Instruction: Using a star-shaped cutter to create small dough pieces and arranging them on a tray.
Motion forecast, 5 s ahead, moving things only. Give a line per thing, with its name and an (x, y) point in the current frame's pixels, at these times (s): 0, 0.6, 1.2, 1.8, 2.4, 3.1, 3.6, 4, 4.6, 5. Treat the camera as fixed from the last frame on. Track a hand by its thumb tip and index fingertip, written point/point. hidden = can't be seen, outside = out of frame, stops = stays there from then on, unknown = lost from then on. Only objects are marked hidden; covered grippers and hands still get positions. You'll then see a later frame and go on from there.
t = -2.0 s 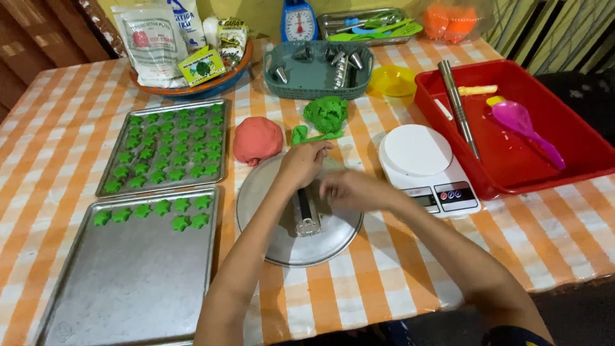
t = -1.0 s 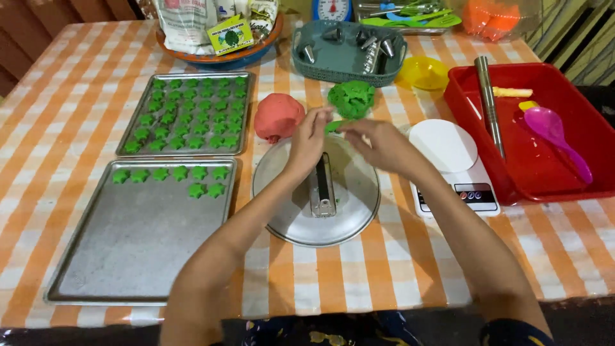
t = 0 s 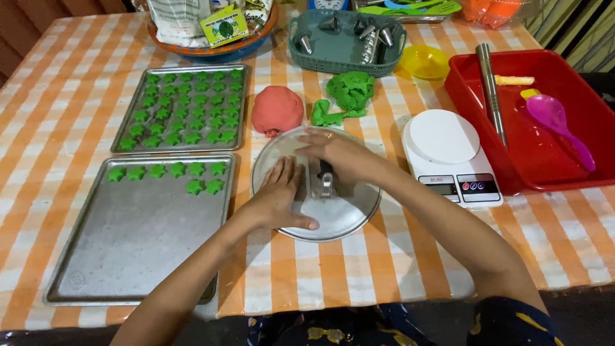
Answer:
metal star cutter with black handle: (324, 177) (319, 138) (347, 140) (348, 145) (345, 149) (350, 147) (348, 139) (353, 139) (351, 142) (366, 130)
green dough star: hidden hidden hidden hidden hidden hidden hidden (339, 164) (338, 170) (326, 182)
left hand: (319, 230)/(299, 167) (320, 227)/(299, 170) (321, 166)/(323, 137) (318, 157)/(320, 142) (316, 164)/(317, 154) (324, 178)/(328, 161) (330, 182)/(334, 159) (339, 179)/(332, 158) (338, 178)/(327, 165) (325, 189)/(325, 176)
right hand: (330, 170)/(298, 155) (313, 132)/(302, 128) (346, 131)/(338, 130) (345, 137)/(340, 135) (339, 144)/(336, 140) (346, 141)/(337, 137) (347, 131)/(338, 123) (352, 128)/(341, 117) (351, 131)/(338, 121) (372, 121)/(363, 106)

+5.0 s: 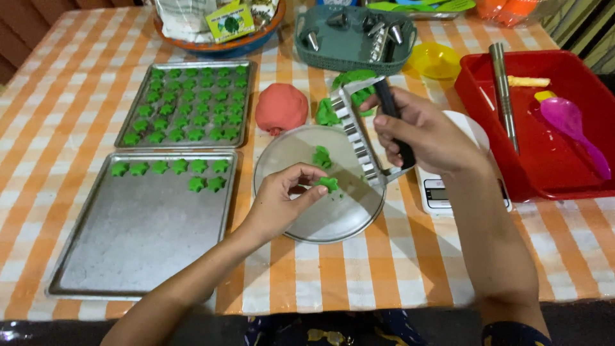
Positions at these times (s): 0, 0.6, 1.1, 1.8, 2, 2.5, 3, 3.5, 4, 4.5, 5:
metal star cutter with black handle: (371, 132) (380, 136) (368, 144) (359, 153) (363, 152) (365, 154) (399, 138) (393, 125) (399, 130) (410, 110) (410, 110)
green dough star: (328, 184) (313, 222) stops
left hand: (327, 191)/(328, 177) (296, 222)/(305, 227) (323, 158)/(317, 116) (324, 150)/(328, 125) (324, 151)/(326, 125) (335, 160)/(333, 132) (324, 157)/(326, 145) (319, 152)/(325, 131) (307, 163)/(311, 144) (305, 165)/(303, 143) (331, 173)/(324, 133)
right hand: (378, 122)/(368, 106) (381, 129)/(366, 117) (370, 149)/(355, 141) (357, 166)/(347, 155) (357, 171)/(350, 165) (360, 167)/(355, 170) (387, 124)/(380, 123) (390, 104)/(390, 103) (406, 107)/(415, 103) (336, 171)/(330, 171) (343, 159)/(340, 161)

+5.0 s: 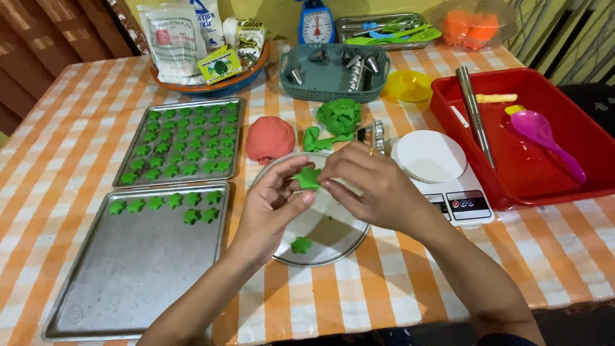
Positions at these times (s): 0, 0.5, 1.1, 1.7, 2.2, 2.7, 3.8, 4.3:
green dough star: (307, 179) (313, 181) (311, 191) (334, 179) (331, 171) (319, 204) (326, 218) (325, 214)
left hand: (312, 196)/(304, 159) (311, 184)/(314, 177) (314, 189)/(320, 187) (339, 187)/(343, 172) (338, 178)/(339, 168) (325, 209)/(323, 197) (340, 228)/(334, 206) (334, 217)/(334, 205)
right hand: (321, 182)/(318, 184) (337, 168)/(330, 161) (325, 190)/(314, 186) (349, 171)/(332, 166) (346, 173)/(335, 167) (342, 199)/(337, 184) (342, 220)/(331, 214) (339, 217)/(333, 214)

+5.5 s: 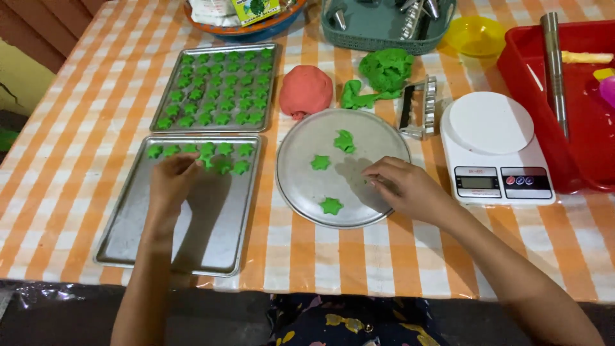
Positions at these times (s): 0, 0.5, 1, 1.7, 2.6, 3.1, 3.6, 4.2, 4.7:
green dough star: (331, 206) (331, 206) (335, 208) (343, 206) (347, 199) (345, 198) (338, 193) stops
left hand: (201, 163)/(199, 156) (195, 165)/(195, 160) (334, 215)/(340, 199) (332, 191)/(343, 181) (341, 196)/(348, 184) (345, 204)/(350, 187) (340, 197)/(341, 185) (347, 204)/(344, 193) (345, 202)/(341, 191)
right hand: (375, 186)/(364, 177) (371, 193)/(363, 187) (367, 195)/(359, 190) (362, 197)/(356, 190) (352, 205)/(349, 199) (366, 186)/(363, 184) (355, 197)/(349, 185) (352, 202)/(346, 195) (350, 203)/(348, 199)

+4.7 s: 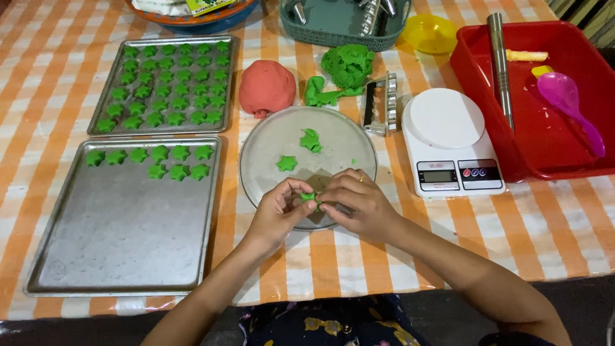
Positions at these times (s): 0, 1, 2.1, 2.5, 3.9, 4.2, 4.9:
left hand: (315, 204)/(311, 192) (315, 202)/(317, 189) (313, 200)/(310, 186) (318, 209)/(315, 192) (315, 201)/(317, 186) (310, 195)/(316, 177) (310, 196)/(312, 186)
right hand: (321, 204)/(319, 201) (325, 200)/(320, 194) (324, 205)/(319, 196) (324, 205)/(322, 201) (327, 200)/(322, 197) (332, 194)/(326, 191) (329, 197)/(327, 190)

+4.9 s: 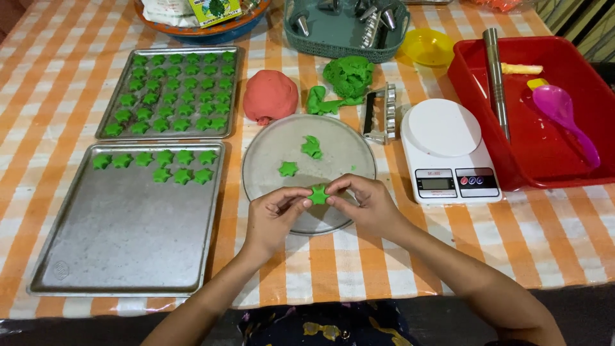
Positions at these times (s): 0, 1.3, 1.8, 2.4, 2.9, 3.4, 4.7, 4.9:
green dough star: (318, 195) (280, 190) (144, 174) stops
green dough star: (288, 169) (288, 169) (288, 169) (288, 169) (294, 172) (297, 188) (318, 197) (316, 199)
left hand: (310, 200)/(312, 190) (285, 197)/(284, 174) (149, 174)/(145, 163) (141, 167)/(131, 159) (284, 174)/(291, 169) (296, 181)/(301, 171) (322, 204)/(322, 187) (320, 203)/(323, 189)
right hand: (329, 201)/(327, 195) (333, 191)/(326, 180) (331, 198)/(323, 194) (332, 202)/(322, 198) (342, 192)/(332, 191) (338, 193)/(331, 193) (327, 202)/(323, 196) (325, 205)/(320, 201)

